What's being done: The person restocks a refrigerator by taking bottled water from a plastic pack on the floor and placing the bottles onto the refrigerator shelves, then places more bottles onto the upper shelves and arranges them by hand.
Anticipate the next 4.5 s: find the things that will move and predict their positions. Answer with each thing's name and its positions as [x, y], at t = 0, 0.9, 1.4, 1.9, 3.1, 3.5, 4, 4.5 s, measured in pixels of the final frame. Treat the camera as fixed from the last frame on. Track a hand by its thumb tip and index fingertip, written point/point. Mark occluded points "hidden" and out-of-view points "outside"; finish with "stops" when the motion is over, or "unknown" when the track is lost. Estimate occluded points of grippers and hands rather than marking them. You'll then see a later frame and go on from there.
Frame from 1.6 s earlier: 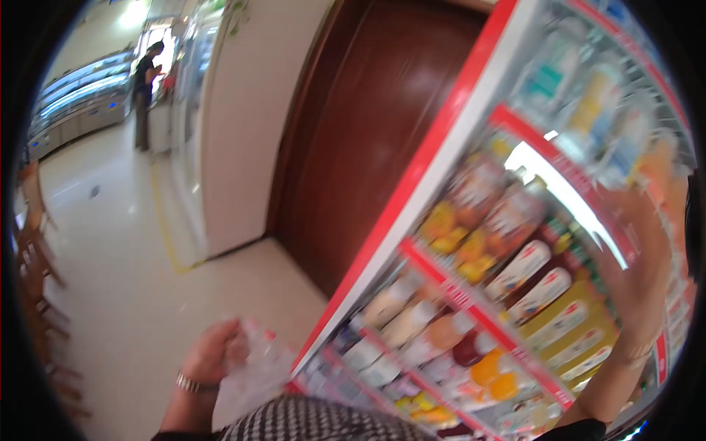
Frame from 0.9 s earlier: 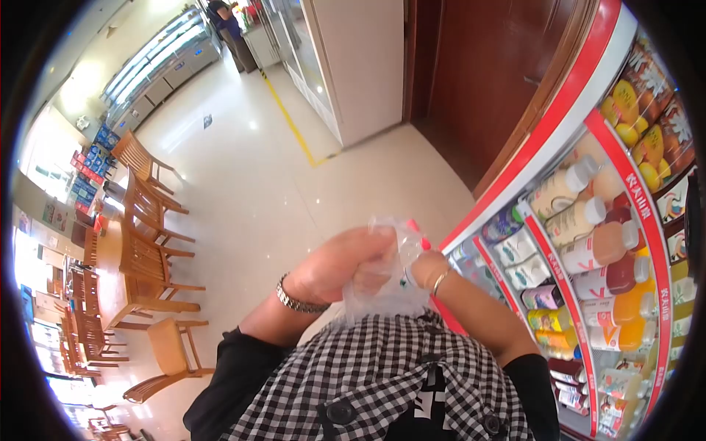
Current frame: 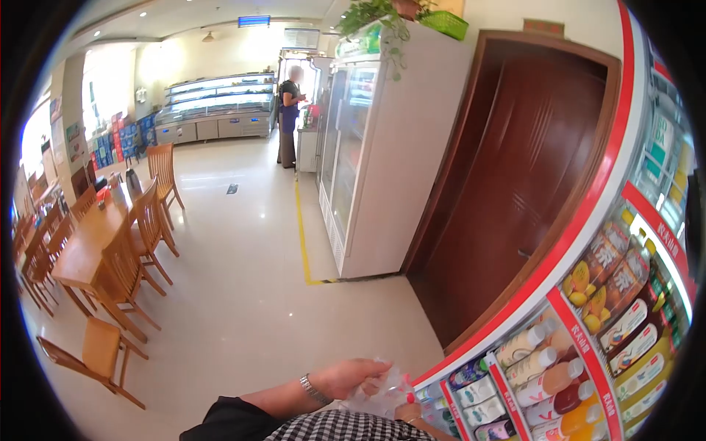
clear plastic pack wrap: [377, 397] [356, 390] [333, 374] [359, 377] hidden hidden hidden hidden
left hand: [388, 363]/[374, 376] [340, 353]/[333, 366] [383, 384]/[392, 393] [374, 357]/[367, 375] unknown
right hand: [392, 413]/[398, 414] [388, 409]/[397, 407] [379, 384]/[384, 382] [431, 378]/[444, 361] unknown

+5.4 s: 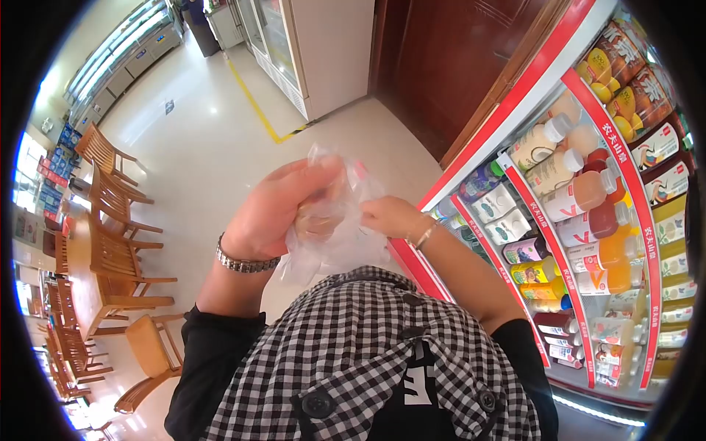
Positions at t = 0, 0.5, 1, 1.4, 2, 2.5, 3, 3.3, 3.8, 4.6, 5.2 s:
clear plastic pack wrap: [331, 226] [342, 240] [352, 238] [340, 244] [360, 245] [359, 236] [338, 226] [328, 215] [369, 217] hidden hidden
red-capped water bottle: hidden [383, 236] [381, 234] [370, 236] [369, 242] [369, 239] [366, 229] [415, 218] [551, 258] hidden hidden
red-capped water bottle: hidden [357, 204] hidden hidden hidden hidden hidden hidden [392, 226] hidden hidden
left hand: [326, 154]/[324, 194] [322, 197]/[318, 231] [342, 204]/[333, 234] [326, 202]/[321, 237] [344, 206]/[339, 236] [357, 201]/[351, 231] [327, 178]/[321, 212] [327, 158]/[322, 193] [339, 143]/[335, 165] [440, 97]/[441, 117] [445, 83]/[445, 114]
right hand: [371, 219]/[367, 217] [390, 221]/[395, 208] [384, 207]/[386, 202] [381, 219]/[389, 224] [388, 257]/[400, 244] [382, 245]/[384, 234] [385, 242]/[384, 223] [458, 221]/[459, 191] [598, 232]/[580, 209] unknown

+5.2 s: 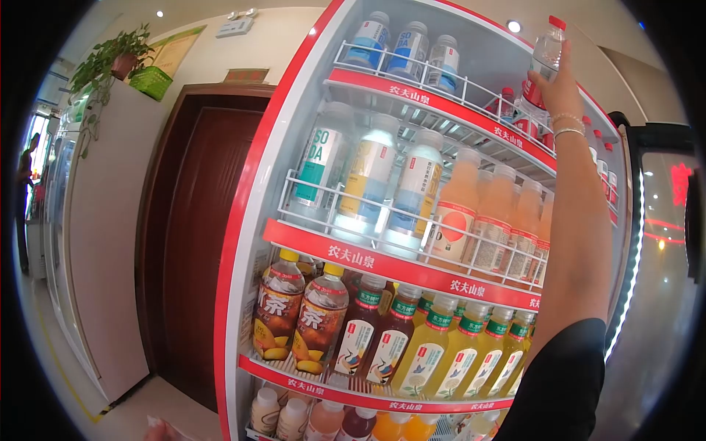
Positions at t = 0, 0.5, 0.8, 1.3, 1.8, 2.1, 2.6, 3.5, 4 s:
red-capped water bottle: [544, 64] [529, 95] hidden hidden hidden hidden hidden hidden hidden
left hand: [155, 417]/[168, 438] [158, 420]/[167, 437] [152, 434]/outside outside unknown
right hand: [532, 71]/[566, 43] [534, 103]/[544, 88] [531, 102]/[538, 94] [370, 330]/[359, 283] outside outside outside outside outside

